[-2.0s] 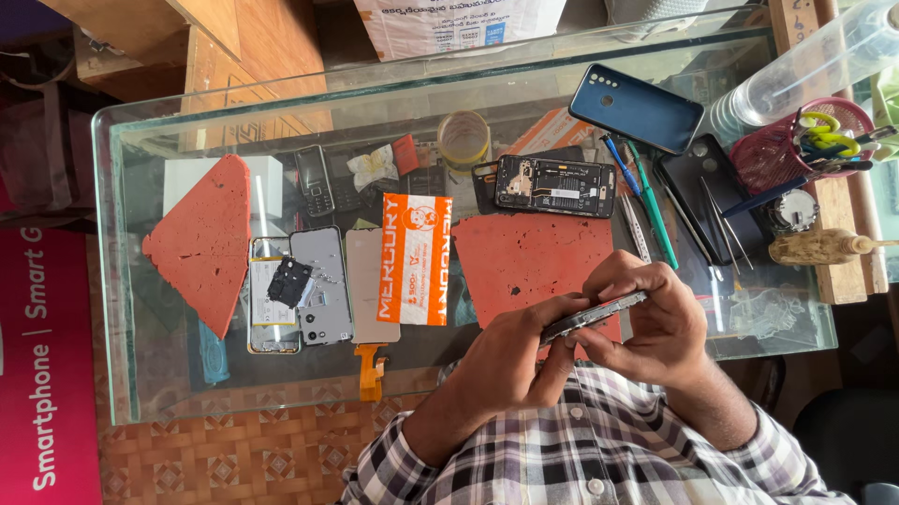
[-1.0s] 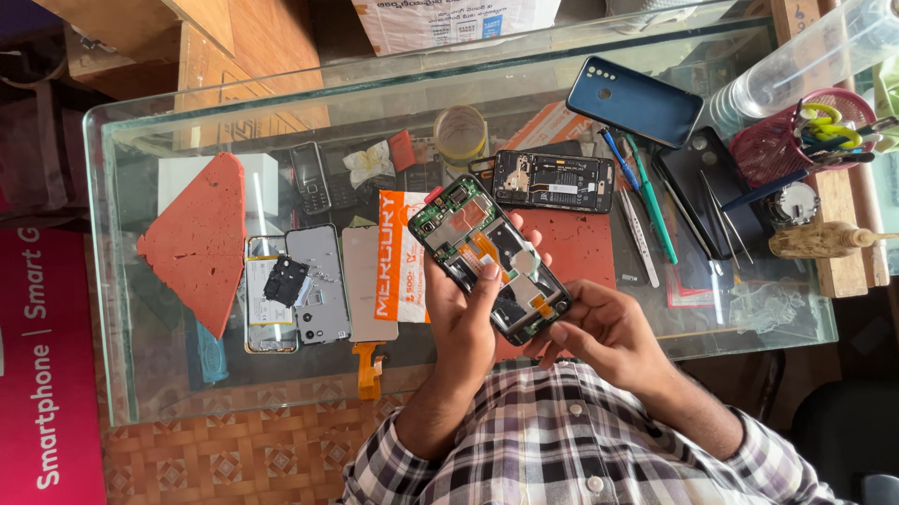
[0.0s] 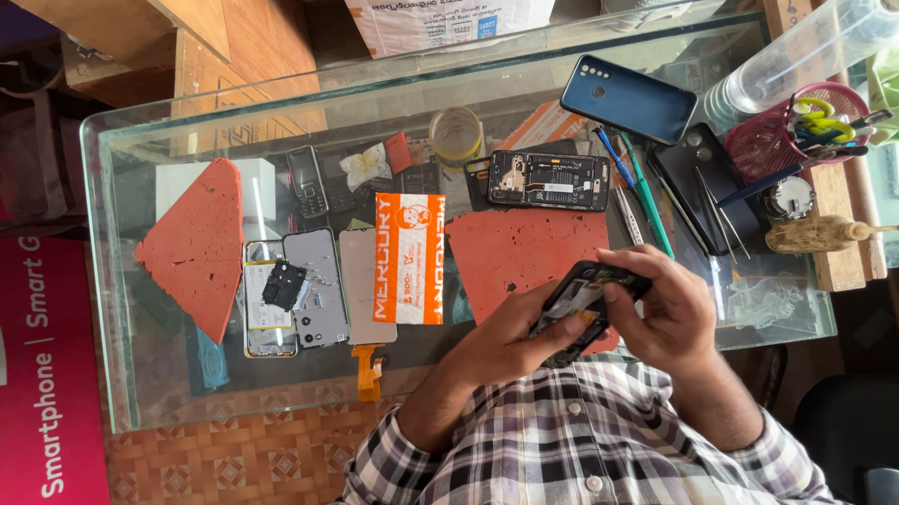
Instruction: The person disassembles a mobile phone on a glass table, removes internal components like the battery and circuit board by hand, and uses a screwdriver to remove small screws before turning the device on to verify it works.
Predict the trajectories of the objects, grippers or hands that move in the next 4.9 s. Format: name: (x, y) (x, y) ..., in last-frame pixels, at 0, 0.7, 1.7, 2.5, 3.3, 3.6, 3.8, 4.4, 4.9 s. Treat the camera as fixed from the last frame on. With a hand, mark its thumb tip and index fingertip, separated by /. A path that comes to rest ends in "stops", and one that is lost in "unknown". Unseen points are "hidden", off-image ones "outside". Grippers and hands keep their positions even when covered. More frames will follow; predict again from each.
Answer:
opened smartphone with new screen: (586, 306) (588, 307) (605, 325) (593, 314) (600, 334) (600, 339) (601, 338) (551, 322) (498, 259)
left hand: (579, 322)/(589, 310) (590, 319)/(599, 301) (603, 341)/(576, 331) (591, 329)/(574, 323) (599, 355)/(578, 324) (607, 364)/(579, 321) (604, 359)/(576, 316) (556, 308)/(541, 311) (480, 286)/(474, 235)
right hand: (609, 284)/(611, 258) (602, 304)/(623, 298) (620, 335)/(631, 316) (613, 309)/(622, 305) (621, 327)/(643, 322) (628, 327)/(634, 300) (627, 325)/(634, 306) (579, 302)/(568, 285) (551, 292)/(543, 268)

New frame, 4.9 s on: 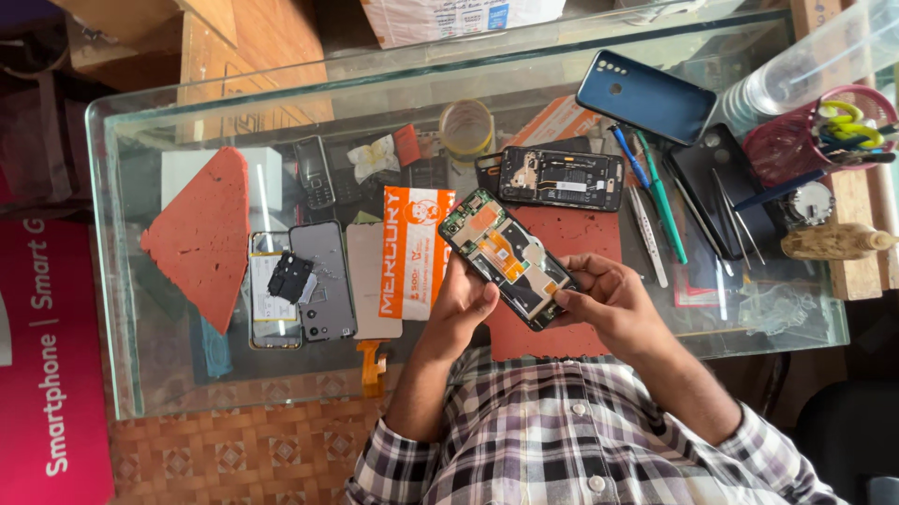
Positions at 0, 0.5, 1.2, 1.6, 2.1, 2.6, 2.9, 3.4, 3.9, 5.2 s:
opened smartphone with new screen: (508, 260) (514, 249) (514, 251) (516, 253) (514, 253) (514, 254) (516, 256) (511, 257) (545, 253) (540, 254)
white phone battery with green tab: (268, 290) (268, 290) (272, 295) (265, 284) (255, 275) (261, 289) (269, 303) (281, 304) (292, 299) (278, 306)
grey phone back panel: (323, 281) (323, 281) (314, 279) (307, 266) (307, 266) (307, 266) (307, 266) (328, 277) (322, 262) (322, 262)
black motherboard cover: (291, 276) (291, 276) (306, 299) (313, 308) stops
hollow phone mid-frame: (275, 290) (275, 290) (275, 290) (275, 290) (275, 290) (275, 290) (275, 290) (247, 320) (243, 309) (243, 309)
left hand: (490, 288)/(484, 235) (276, 316)/(251, 243) (256, 286)/(257, 262) (247, 263)/(252, 240) (227, 246)/(247, 232) (274, 268)/(274, 242) (268, 267)/(288, 251) (277, 285)/(302, 249) (291, 277)/(290, 229) (267, 280)/(254, 246)
right hand: (561, 294)/(554, 270) (567, 284)/(560, 263) (567, 286)/(563, 263) (567, 287)/(561, 264) (568, 286)/(562, 264) (568, 286)/(562, 264) (569, 285)/(563, 264) (566, 286)/(560, 264) (577, 294)/(579, 246) (365, 304)/(328, 258)

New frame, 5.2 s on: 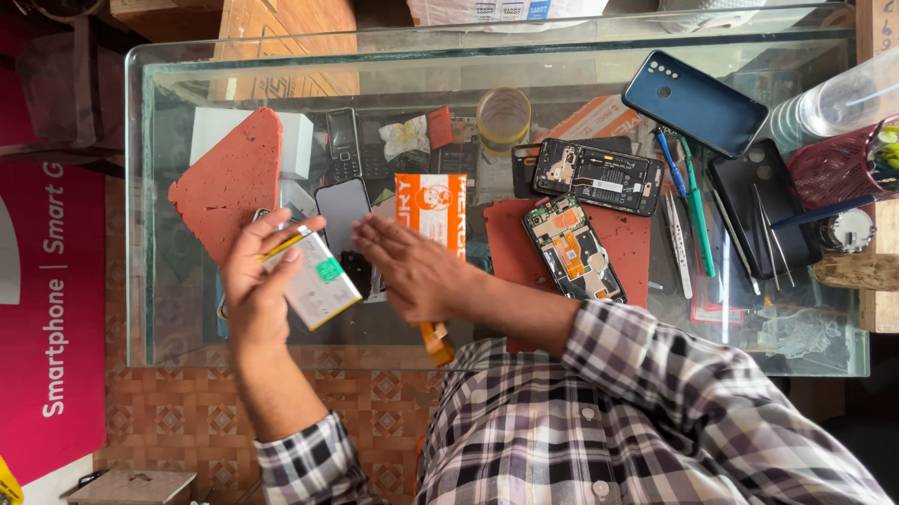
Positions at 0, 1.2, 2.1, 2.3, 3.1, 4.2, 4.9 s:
opened smartphone with new screen: (575, 254) (575, 254) (575, 254) (575, 254) (570, 262) (569, 263) (566, 276)
white phone battery with green tab: (312, 276) (482, 255) (501, 297) (533, 287) (596, 267) (573, 271) (569, 292)
display panel with orange flex cable: hidden (406, 244) (381, 253) (376, 256) (369, 263) stops
left hand: (297, 249)/(287, 213) (416, 258)/(400, 230) (376, 287)/(398, 261) (369, 288)/(393, 264) (554, 266)/(537, 261) (546, 282)/(541, 270) (551, 253)/(580, 238)
right hand: (390, 284)/(358, 233) (484, 269)/(486, 258) (516, 305)/(516, 278) (539, 289)/(533, 281) (601, 273)/(611, 268) (567, 276)/(598, 247) (580, 290)/(582, 264)

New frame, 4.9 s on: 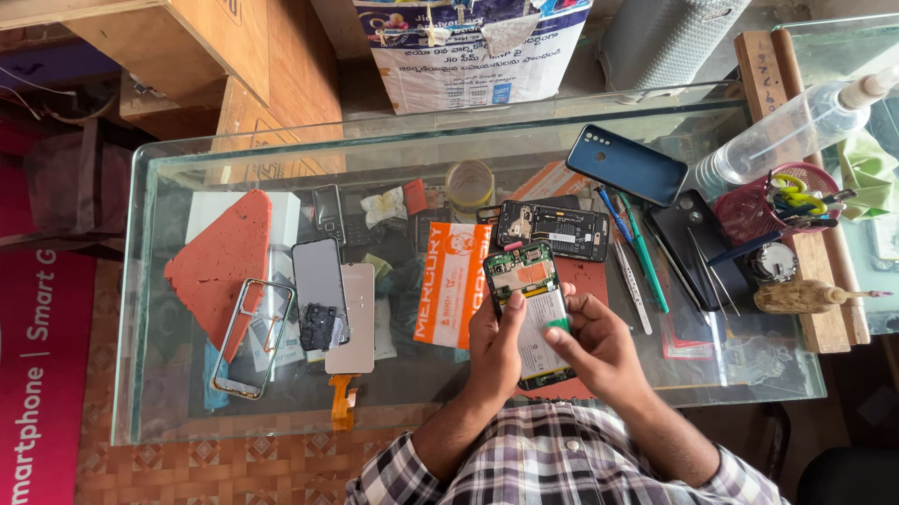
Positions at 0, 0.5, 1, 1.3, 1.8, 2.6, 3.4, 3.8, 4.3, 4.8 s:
opened smartphone with new screen: (532, 314) (527, 307) (526, 309) (550, 323) (566, 330) (441, 265) (432, 273) (412, 276) (405, 285) (433, 312)
white phone battery with green tab: (538, 331) (534, 325) (531, 324) (551, 347) (564, 354) (447, 281) (436, 287) (420, 290) (413, 297) (441, 324)
blue phone case: (627, 166) (627, 166) (627, 166) (627, 166) (627, 166) (627, 166) (630, 163) (625, 164) (472, 193) (434, 227)
left hand: (517, 294)/(542, 281) (527, 295)/(536, 276) (526, 296)/(531, 277) (552, 322)/(558, 287) (568, 337)/(567, 317) (445, 257)/(444, 242) (430, 254)/(432, 243) (408, 260)/(410, 248) (394, 272)/(400, 255) (381, 300)/(426, 265)
right hand: (549, 330)/(549, 307) (551, 350)/(550, 303) (548, 350)/(552, 317) (600, 319)/(599, 284) (596, 322)/(595, 302) (573, 298)/(579, 268) (633, 186)/(636, 166) (614, 185)/(615, 184) (492, 223)/(476, 220) (491, 258)/(482, 247)

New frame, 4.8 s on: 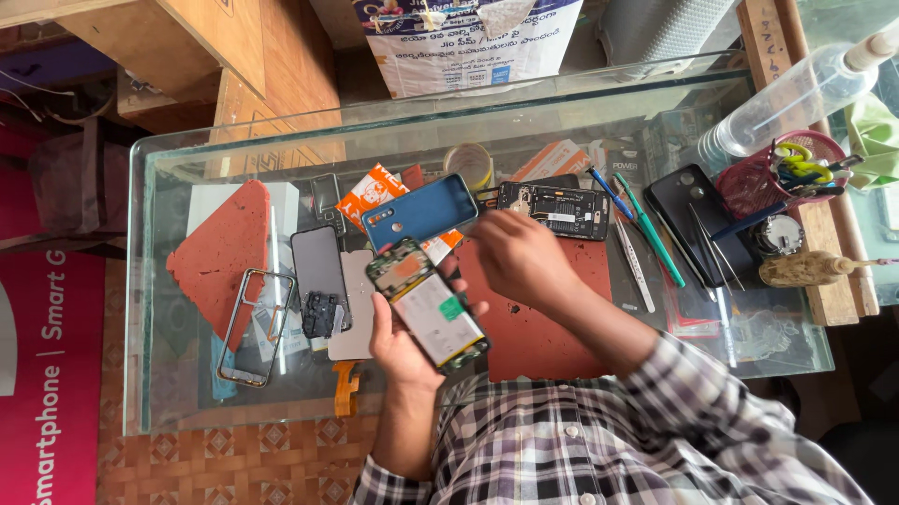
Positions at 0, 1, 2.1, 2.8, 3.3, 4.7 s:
opened smartphone with new screen: (427, 306) (544, 336) (541, 317) (539, 324) (533, 326) (531, 334)
left hand: (375, 295)/(420, 258) (531, 303)/(528, 302) (525, 286)/(527, 286) (523, 292)/(524, 294) (514, 291)/(520, 295) (516, 303)/(519, 304)
right hand: (486, 247)/(476, 237) (569, 336)/(565, 343) (558, 311)/(561, 323) (556, 319)/(560, 329) (551, 318)/(557, 328) (550, 332)/(552, 341)

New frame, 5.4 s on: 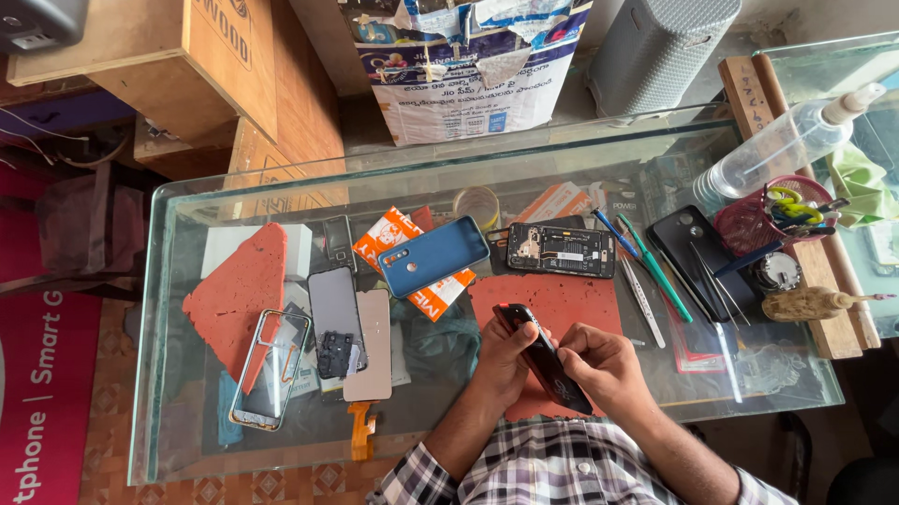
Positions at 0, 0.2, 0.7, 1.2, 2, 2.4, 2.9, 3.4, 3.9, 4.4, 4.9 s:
opened smartphone with new screen: (542, 359) (543, 358) (544, 359) (544, 357) (544, 356) (544, 357) (544, 356) (544, 357) (546, 351) (548, 335) (557, 310)
left hand: (531, 326)/(532, 327) (532, 326)/(532, 325) (532, 325)/(530, 324) (533, 323)/(532, 324) (534, 323)/(534, 326) (534, 325)/(534, 327) (533, 324)/(533, 326) (531, 324)/(533, 324) (529, 317)/(532, 316) (512, 300)/(535, 296) (537, 320)/(545, 296)
right hand: (562, 354)/(564, 365) (563, 354)/(565, 365) (563, 354)/(564, 365) (563, 351)/(566, 363) (564, 352)/(567, 362) (565, 352)/(567, 363) (564, 351)/(566, 362) (564, 352)/(566, 361) (568, 344)/(565, 354) (567, 346)/(569, 331) (580, 327)/(579, 316)

